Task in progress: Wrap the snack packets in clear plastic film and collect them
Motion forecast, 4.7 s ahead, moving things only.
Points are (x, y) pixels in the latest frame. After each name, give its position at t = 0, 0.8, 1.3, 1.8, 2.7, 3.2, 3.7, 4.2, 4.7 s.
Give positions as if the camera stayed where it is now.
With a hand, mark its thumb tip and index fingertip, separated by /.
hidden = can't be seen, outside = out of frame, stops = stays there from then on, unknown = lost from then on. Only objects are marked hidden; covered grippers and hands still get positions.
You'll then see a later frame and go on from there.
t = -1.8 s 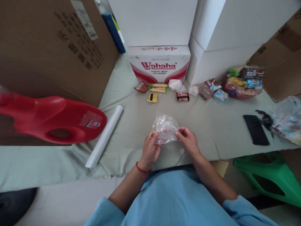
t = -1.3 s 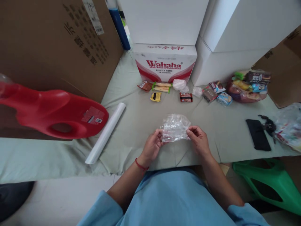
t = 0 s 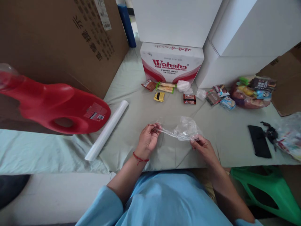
clear plastic film sheet: (183, 129) (184, 134) (186, 132) (170, 124) (171, 129) (175, 126) (170, 132) stops
left hand: (156, 125)/(153, 126) (170, 129)/(170, 127) (171, 131)/(168, 133) (145, 115)/(145, 121) (160, 110)/(155, 112) (162, 132)/(162, 122) (163, 141)/(162, 123) (162, 135)/(163, 123) (162, 135)/(163, 123)
right hand: (191, 141)/(192, 143) (198, 138)/(198, 140) (206, 130)/(208, 130) (182, 122)/(187, 108) (187, 128)/(188, 116) (194, 130)/(194, 121) (171, 126)/(168, 117) (158, 93)/(165, 94) (162, 94)/(157, 88)

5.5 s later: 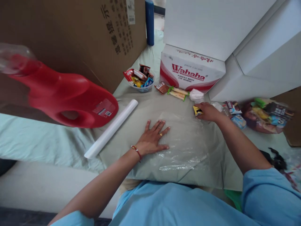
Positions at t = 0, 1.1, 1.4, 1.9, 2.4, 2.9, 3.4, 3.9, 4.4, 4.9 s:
clear plastic film sheet: (182, 144) (182, 144) (182, 144) (182, 144) (182, 144) (182, 144) (182, 144) (182, 144) (181, 146) (182, 136)
yellow snack packet: (197, 110) (207, 127) (184, 137) (226, 129) (214, 126) (176, 137) (175, 133) (175, 137) stops
dark red snack packet: (201, 111) (201, 111) (177, 137) (222, 132) (210, 124) (172, 138) hidden hidden hidden hidden
left hand: (169, 148)/(170, 128) (160, 143)/(162, 127) (164, 133)/(167, 137) (179, 140)/(183, 128) (179, 140)/(182, 122) (162, 135)/(166, 125) (161, 136)/(165, 125) (159, 135)/(162, 123) (152, 159)/(156, 160) (159, 129)/(158, 131)
right hand: (197, 117)/(195, 106) (202, 131)/(203, 125) (185, 143)/(181, 133) (219, 130)/(219, 125) (212, 121)/(209, 122) (178, 142)/(175, 132) (175, 140)/(176, 130) (178, 143)/(174, 130) (198, 165)/(194, 164) (201, 132)/(198, 132)

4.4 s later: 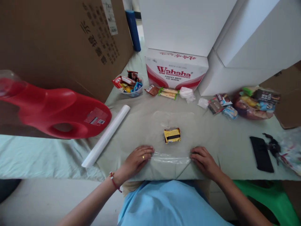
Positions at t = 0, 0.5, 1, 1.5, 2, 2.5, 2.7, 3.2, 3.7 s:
clear plastic film sheet: (172, 143) (174, 134) (170, 130) (177, 130) (167, 131) (167, 137) (172, 137) (176, 135) (166, 135)
yellow snack packet: (172, 135) (172, 135) (168, 132) (173, 133) (169, 132) (167, 135) (170, 135) (169, 132) (164, 132)
left hand: (148, 159)/(152, 160) (153, 130)/(153, 132) (163, 145)/(173, 137) (174, 141)/(180, 136) (158, 139)/(163, 136) (161, 133)/(158, 131) (166, 130)/(167, 131) (176, 145)/(180, 136) (173, 149)/(177, 142)
right hand: (194, 160)/(191, 159) (194, 128)/(192, 127) (173, 136)/(168, 134) (178, 119)/(177, 118) (172, 140)/(165, 134) (171, 139)/(165, 139) (174, 140)/(166, 136) (185, 139)/(185, 137) (167, 127)/(166, 128)

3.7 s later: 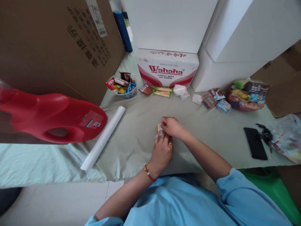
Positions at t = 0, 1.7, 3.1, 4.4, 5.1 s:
clear plastic film sheet: (161, 132) (217, 110) (214, 109) stops
clear plastic film sheet: (180, 90) (180, 90) (187, 91) (170, 125) (174, 131)
left hand: (169, 145)/(173, 138) (144, 132)/(144, 132) (140, 140)/(141, 140) (166, 131)/(166, 119) (167, 135)/(165, 139)
right hand: (162, 124)/(161, 125) (220, 108)/(222, 112) (190, 102)/(189, 101) (176, 127)/(178, 130) (178, 132)/(178, 127)

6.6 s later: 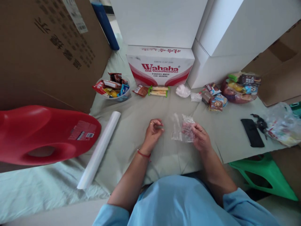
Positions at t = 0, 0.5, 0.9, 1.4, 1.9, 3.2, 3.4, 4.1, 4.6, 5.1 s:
clear plastic film sheet: (182, 128) (171, 132) (177, 130) (182, 129) (183, 115) (173, 126) (173, 127) (171, 136) (169, 134) (172, 140)
left hand: (166, 129)/(160, 126) (172, 135)/(171, 125) (161, 130)/(161, 125) (157, 124)/(165, 123) (160, 127)/(159, 126) (152, 133)/(151, 126) (155, 129)/(154, 122) (149, 125)/(150, 129) (156, 123)/(157, 126) (157, 129)/(156, 124)
right hand: (192, 128)/(192, 130) (185, 131)/(184, 134) (200, 122)/(200, 125) (207, 120)/(208, 123) (201, 98)/(203, 100) (192, 127)/(192, 127) (189, 123)/(191, 115) (187, 127)/(187, 124) (178, 119)/(177, 121) (183, 120)/(185, 118)

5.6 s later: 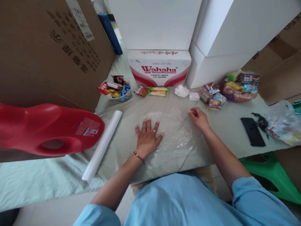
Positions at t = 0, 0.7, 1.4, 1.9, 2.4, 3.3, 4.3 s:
clear plastic film sheet: (172, 137) (165, 139) stops
green-edged biscuit stick packet: (158, 92) (158, 92) (156, 91) (155, 92) (158, 93) (162, 132) (165, 134)
right hand: (186, 114)/(188, 112) (173, 142)/(170, 129) (163, 89)/(162, 88) (160, 97)/(159, 90) (160, 100)/(161, 92) (170, 136)/(165, 130) (174, 143)/(163, 132)

